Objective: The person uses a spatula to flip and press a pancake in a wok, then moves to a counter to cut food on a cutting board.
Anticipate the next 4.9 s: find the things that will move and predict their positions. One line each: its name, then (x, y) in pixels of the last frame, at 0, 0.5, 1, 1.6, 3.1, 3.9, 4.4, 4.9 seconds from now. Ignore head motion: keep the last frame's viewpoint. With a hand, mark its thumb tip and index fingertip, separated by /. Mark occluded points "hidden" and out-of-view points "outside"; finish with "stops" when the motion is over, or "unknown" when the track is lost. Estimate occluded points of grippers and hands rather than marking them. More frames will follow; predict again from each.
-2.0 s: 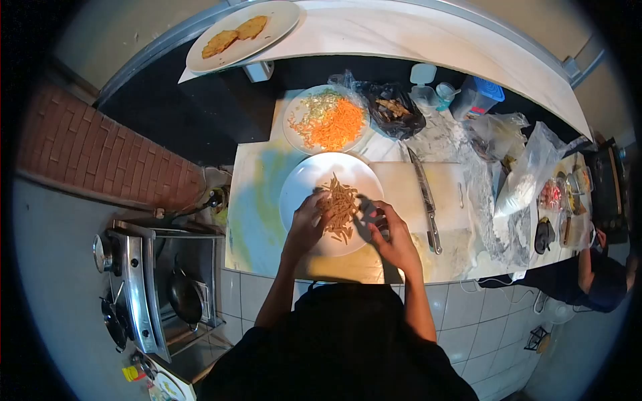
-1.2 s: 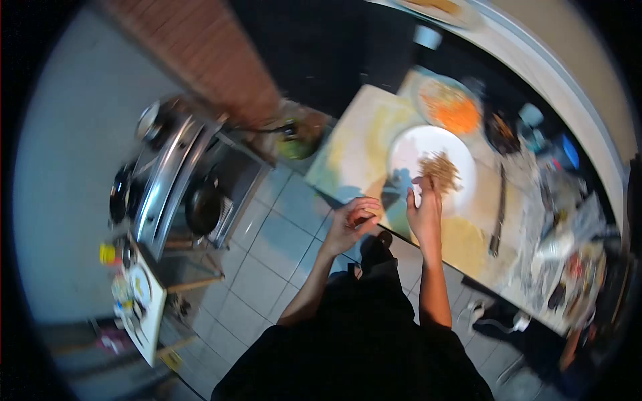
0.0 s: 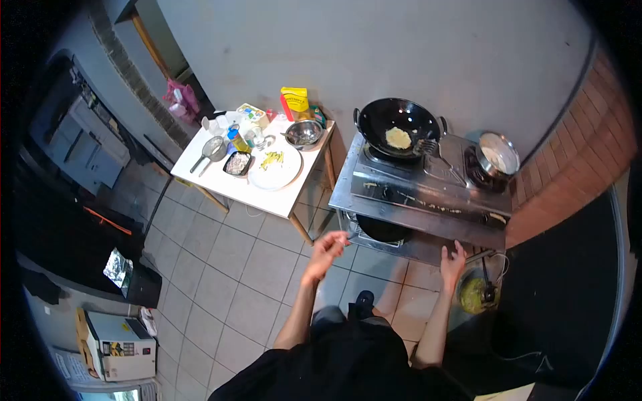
slotted metal spatula: (440, 157) (440, 157) (439, 159) (428, 115) (405, 130) (407, 136) stops
left hand: (343, 236)/(348, 233) (335, 117)/(338, 116) (357, 110)/(352, 114) (359, 115)/(355, 113) stops
right hand: (443, 246)/(455, 237) (460, 190)/(464, 181) (461, 179)/(465, 175) (440, 112)/(444, 117) (414, 127)/(414, 135) (415, 132)/(418, 139) stops

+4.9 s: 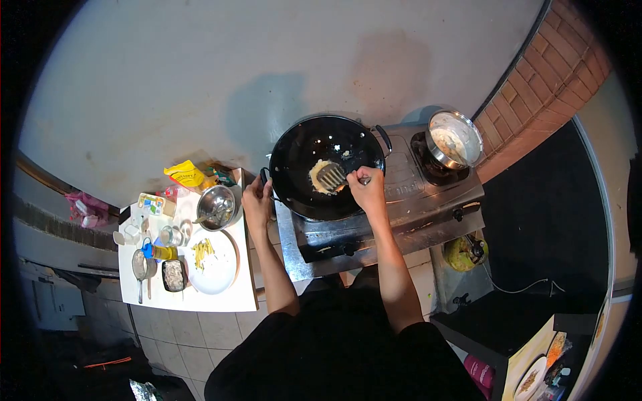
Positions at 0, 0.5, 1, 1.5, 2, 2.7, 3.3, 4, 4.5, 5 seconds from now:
slotted metal spatula: (344, 179) (344, 178) (343, 173) (342, 173) (342, 172) (340, 169) (336, 170) (355, 175) (361, 157) (364, 143)
left hand: (270, 177)/(259, 173) (271, 177)/(260, 174) (271, 179)/(259, 174) (272, 179)/(260, 175) (274, 181)/(260, 176) (274, 181)/(260, 175) (271, 181)/(261, 174) (268, 181)/(258, 175) (259, 199)/(253, 193) (261, 198)/(254, 189)
right hand: (350, 172)/(355, 179) (348, 169)/(353, 176) (345, 163)/(352, 171) (343, 163)/(353, 171) (343, 160)/(353, 166) (340, 155)/(351, 156) (339, 153)/(348, 161) (361, 166)/(363, 179) (368, 141)/(367, 154) (372, 131)/(372, 137)

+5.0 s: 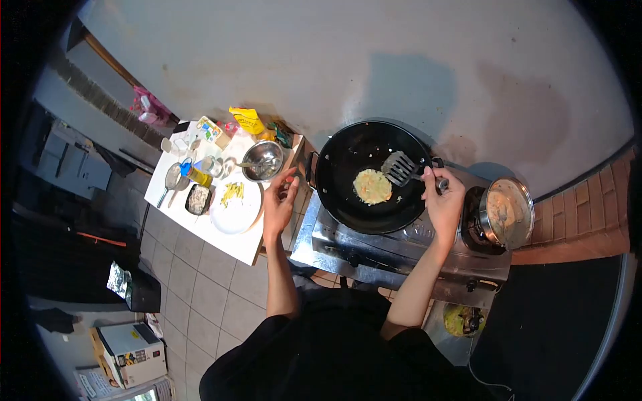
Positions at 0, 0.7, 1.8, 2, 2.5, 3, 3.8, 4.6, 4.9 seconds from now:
slotted metal spatula: (414, 175) (391, 198) (383, 192) (385, 199) (384, 198) (389, 191) (398, 197) (388, 196) (388, 195)
left hand: (296, 178)/(294, 166) (305, 169)/(307, 159) (310, 167)/(310, 156) (311, 167)/(311, 155) (311, 169)/(310, 156) (311, 170)/(310, 157) (312, 172)/(310, 161) (313, 175)/(311, 165) (314, 177)/(311, 165)
right hand: (428, 167)/(425, 173) (412, 197)/(411, 196) (399, 188)/(397, 188) (405, 193)/(402, 194) (399, 195)/(399, 194) (408, 188)/(408, 187) (418, 192)/(418, 192) (402, 191)/(400, 192) (405, 188)/(405, 188)

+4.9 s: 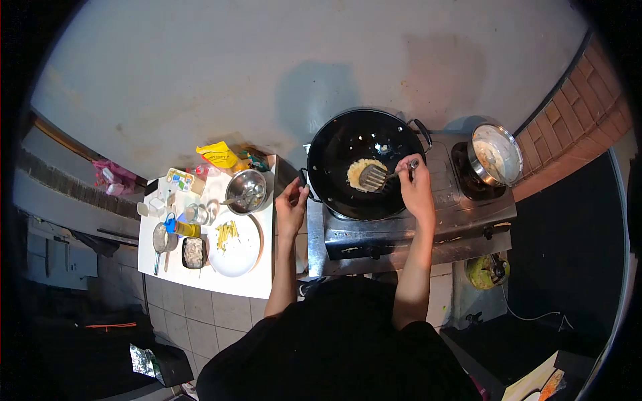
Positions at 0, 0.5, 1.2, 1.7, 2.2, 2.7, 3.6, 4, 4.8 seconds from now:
slotted metal spatula: (388, 175) (407, 164) (388, 182) (402, 167) (402, 154) (388, 181) (399, 172) (398, 170) (381, 178)
small golden pancake: (366, 174) (370, 179) (349, 184) (363, 171) (363, 172) (346, 185) (359, 177) (359, 177) (343, 170)
left hand: (309, 185)/(301, 176) (311, 189)/(304, 181) (310, 191)/(304, 182) (310, 193)/(304, 182) (311, 194)/(303, 183) (310, 195)/(304, 184) (307, 188)/(304, 184) (284, 177)/(303, 185) (293, 178)/(301, 185)
right hand: (401, 163)/(401, 164) (422, 162)/(421, 159) (397, 168)/(398, 168) (408, 164)/(409, 163) (404, 163)/(405, 154) (399, 166)/(400, 171) (405, 167)/(407, 167) (397, 145)/(407, 151) (401, 151)/(402, 159)

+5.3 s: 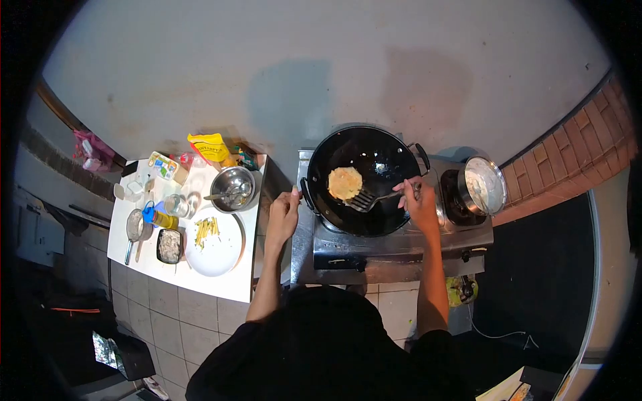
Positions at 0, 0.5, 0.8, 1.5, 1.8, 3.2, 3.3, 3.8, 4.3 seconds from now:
slotted metal spatula: (381, 197) (379, 194) (379, 200) (387, 198) (381, 199) (377, 198) (380, 195) (398, 197) (403, 192)
small golden pancake: (344, 182) (340, 182) (342, 185) (345, 186) (342, 182) (338, 181) (339, 181) (363, 189) (365, 191)
right hand: (405, 180)/(403, 186) (403, 178)/(398, 185) (403, 182)/(399, 192) (412, 179)/(409, 188) (405, 181)/(400, 192) (407, 181)/(403, 183) (412, 180)/(409, 182) (408, 187)/(408, 188) (409, 177)/(417, 181)

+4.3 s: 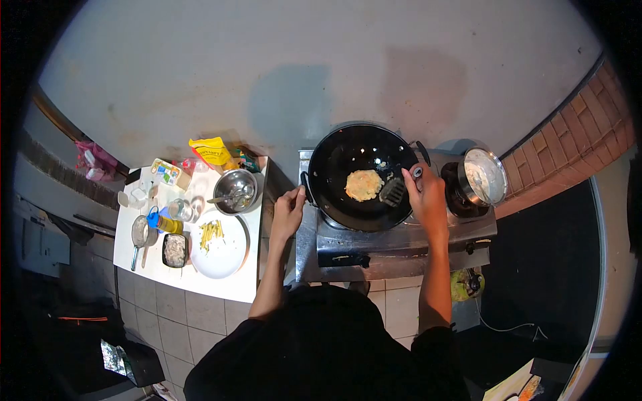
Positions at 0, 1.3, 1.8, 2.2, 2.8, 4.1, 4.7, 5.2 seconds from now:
slotted metal spatula: (401, 184) (381, 192) (379, 198) (379, 199) (378, 196) (385, 197) (387, 203) (392, 202)
right hand: (407, 169)/(415, 173) (389, 181)/(393, 187) (384, 184)/(389, 189) (386, 189)/(390, 194) (385, 185)/(389, 192) (396, 179)/(398, 188) (419, 175)/(411, 190) (433, 176)/(418, 191)

